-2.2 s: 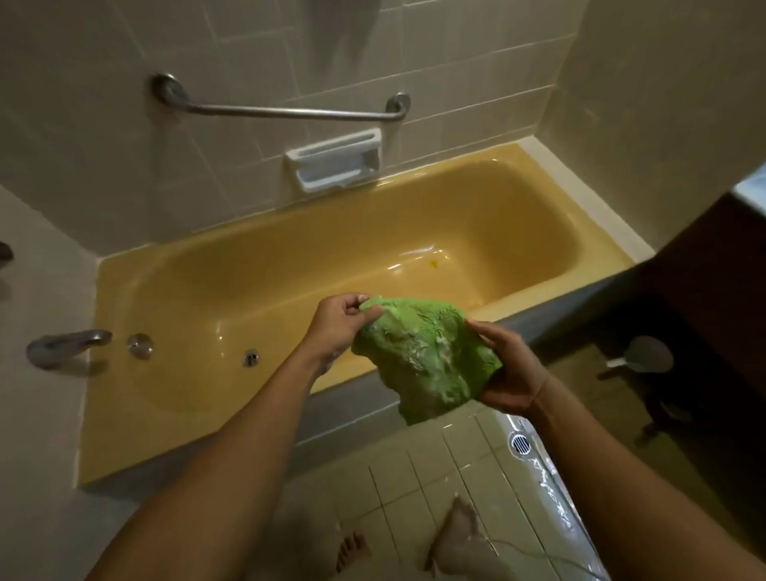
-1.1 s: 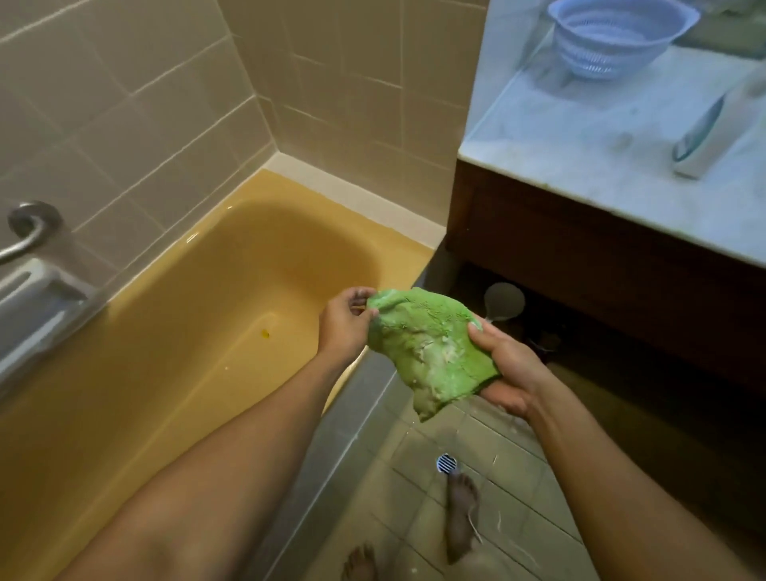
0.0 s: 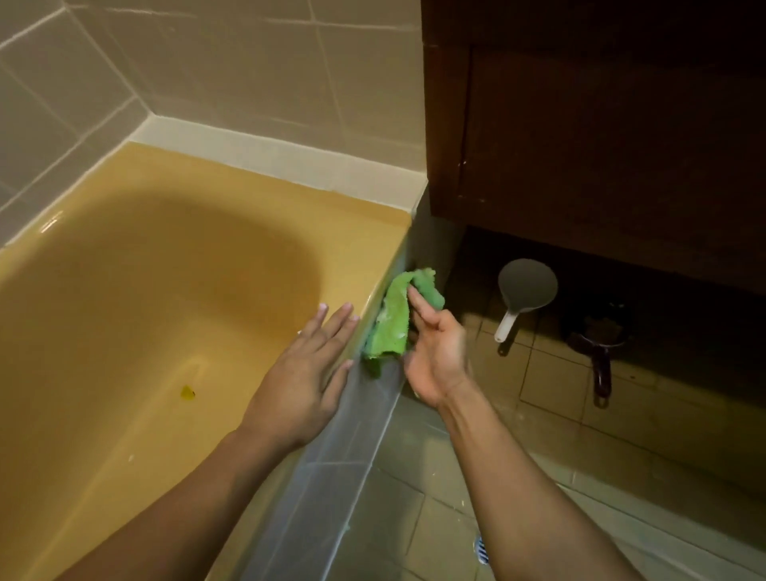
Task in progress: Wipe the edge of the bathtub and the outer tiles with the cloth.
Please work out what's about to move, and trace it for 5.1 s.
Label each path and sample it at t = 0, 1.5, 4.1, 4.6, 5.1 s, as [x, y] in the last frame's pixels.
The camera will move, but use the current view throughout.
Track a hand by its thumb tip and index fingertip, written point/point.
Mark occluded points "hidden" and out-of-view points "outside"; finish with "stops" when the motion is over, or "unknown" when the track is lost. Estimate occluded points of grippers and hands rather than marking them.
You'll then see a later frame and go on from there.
green cleaning cloth: [399, 314] [405, 327] [412, 360] [386, 346] [395, 403]
left hand: [350, 361]/[355, 312] [363, 360]/[379, 310] [372, 331]/[379, 291] [332, 391]/[352, 352] [328, 419]/[339, 371]
right hand: [424, 317]/[408, 296] [404, 298]/[411, 284] [408, 339]/[419, 335] [363, 344]/[390, 306] [387, 394]/[394, 373]

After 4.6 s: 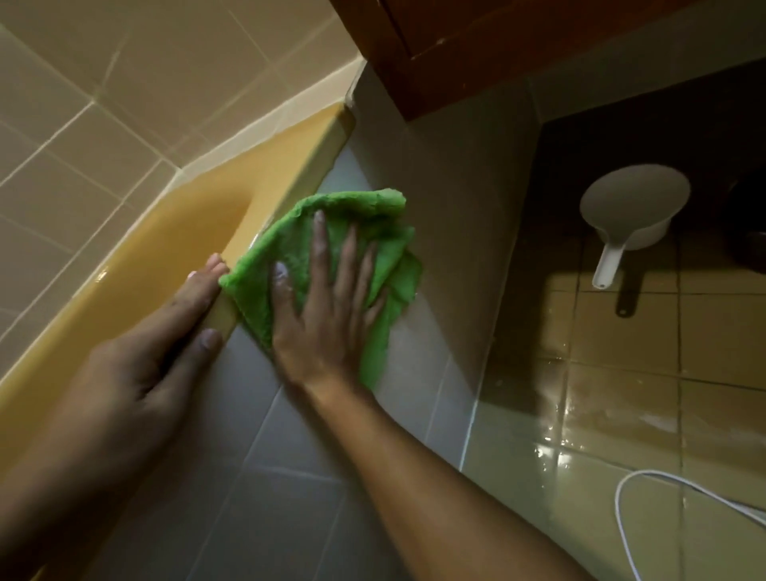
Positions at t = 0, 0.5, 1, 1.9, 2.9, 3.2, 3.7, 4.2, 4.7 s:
green cleaning cloth: [329, 273] [442, 399] [426, 349] [459, 414] [357, 438] [449, 438] [388, 390] outside outside
left hand: [216, 332]/[227, 262] [205, 372]/[209, 292] [216, 370]/[223, 279] [223, 344]/[230, 270] [152, 421]/[169, 352] [162, 433]/[171, 345] [79, 554]/[104, 444] outside/[38, 533] [75, 578]/[76, 492]
right hand: [277, 267]/[319, 212] [421, 384]/[437, 359] [404, 321]/[427, 300] [443, 391]/[460, 372] [318, 445]/[349, 382] [429, 421]/[446, 395] [361, 359]/[390, 324] outside/[157, 501] outside/[391, 539]

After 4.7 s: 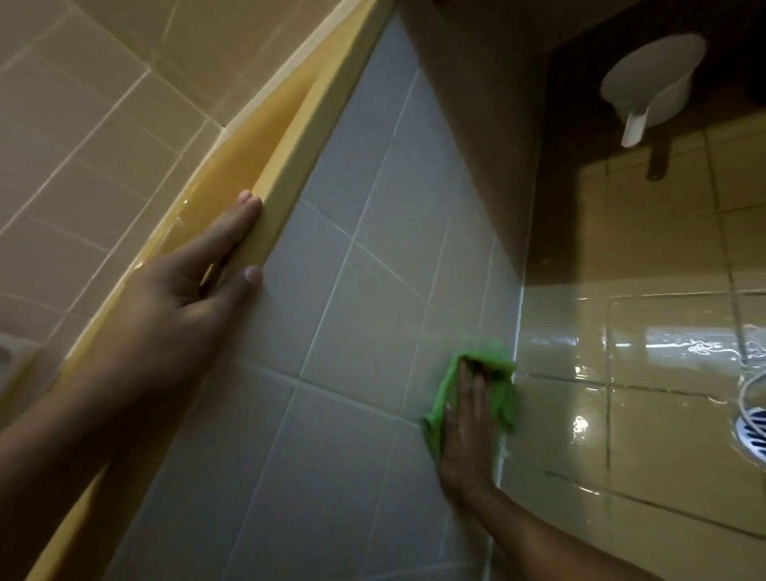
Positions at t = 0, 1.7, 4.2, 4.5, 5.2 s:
green cleaning cloth: [472, 401] [476, 528] hidden outside outside
left hand: [257, 266]/[256, 194] outside/[39, 550] unknown
right hand: [452, 398]/[468, 363] [456, 523]/[479, 491] unknown

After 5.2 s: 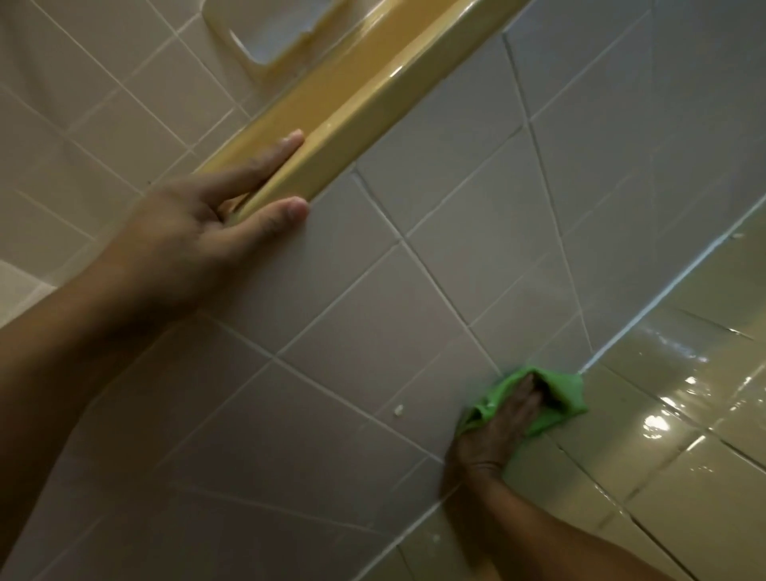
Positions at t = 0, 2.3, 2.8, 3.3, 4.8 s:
green cleaning cloth: [527, 404] [443, 338] [483, 379] [509, 407] [417, 463]
left hand: [299, 197]/[299, 126] [425, 260]/[363, 328] unknown

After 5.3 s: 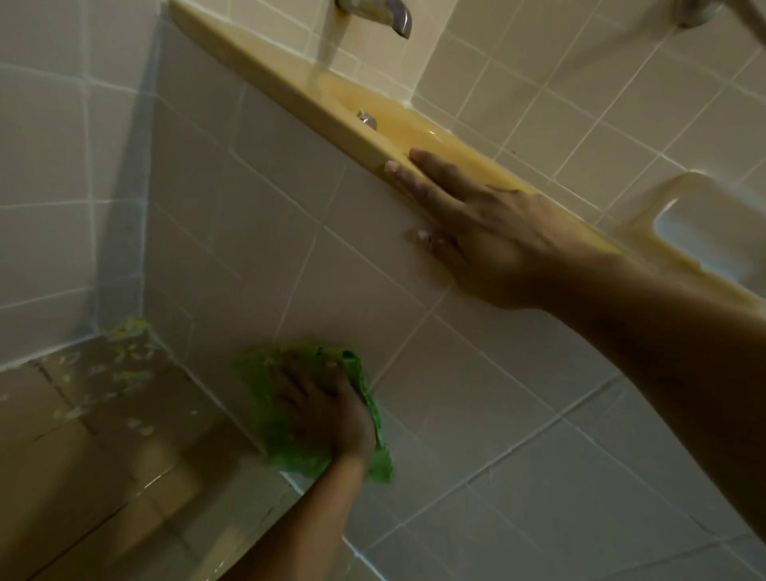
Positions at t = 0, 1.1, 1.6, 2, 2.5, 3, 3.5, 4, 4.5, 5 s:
green cleaning cloth: [311, 407] [318, 298] [250, 281] [226, 371] [222, 285] [197, 109] [174, 205] [176, 305] [165, 324] [155, 323]
left hand: [324, 359]/[280, 358] [393, 298]/[335, 244] [276, 227]/[221, 216] [219, 327]/[192, 337] [240, 230]/[195, 231] [233, 38]/[172, 20] [206, 157]/[165, 144] [176, 259]/[147, 264] [197, 284]/[170, 296] [186, 282]/[183, 286]
right hand: [418, 229]/[393, 156] [409, 180]/[390, 134] [396, 174]/[379, 126] [344, 166]/[330, 95] [307, 120]/[289, 61] [299, 98]/[285, 58] [289, 93]/[280, 56] [285, 97]/[265, 48] [277, 93]/[262, 41] [333, 141]/[317, 83]

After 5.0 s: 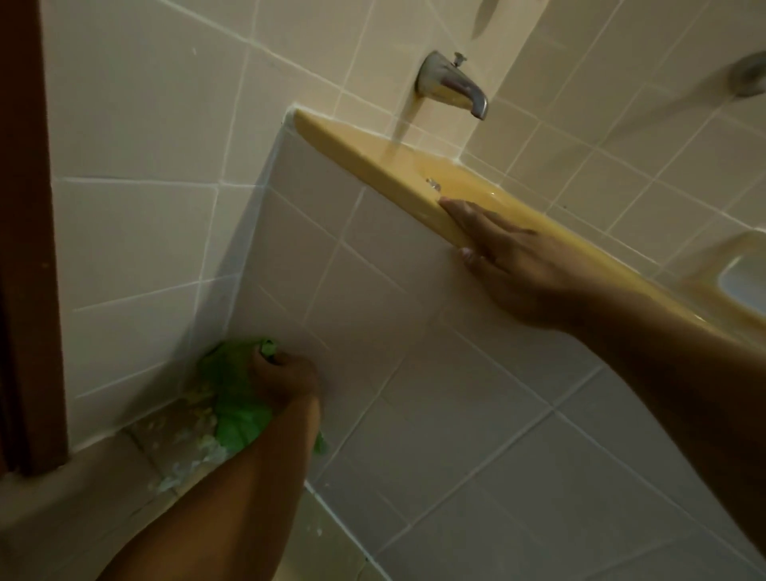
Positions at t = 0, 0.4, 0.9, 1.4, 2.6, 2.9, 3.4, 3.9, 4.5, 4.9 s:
green cleaning cloth: [245, 393] [285, 367] [517, 558] outside hidden hidden hidden hidden hidden hidden
left hand: [275, 353]/[267, 353] [330, 357]/[325, 342] [572, 396]/[606, 399] outside unknown
right hand: [462, 248]/[445, 195] [525, 301]/[512, 234] [584, 541]/[627, 404] outside unknown

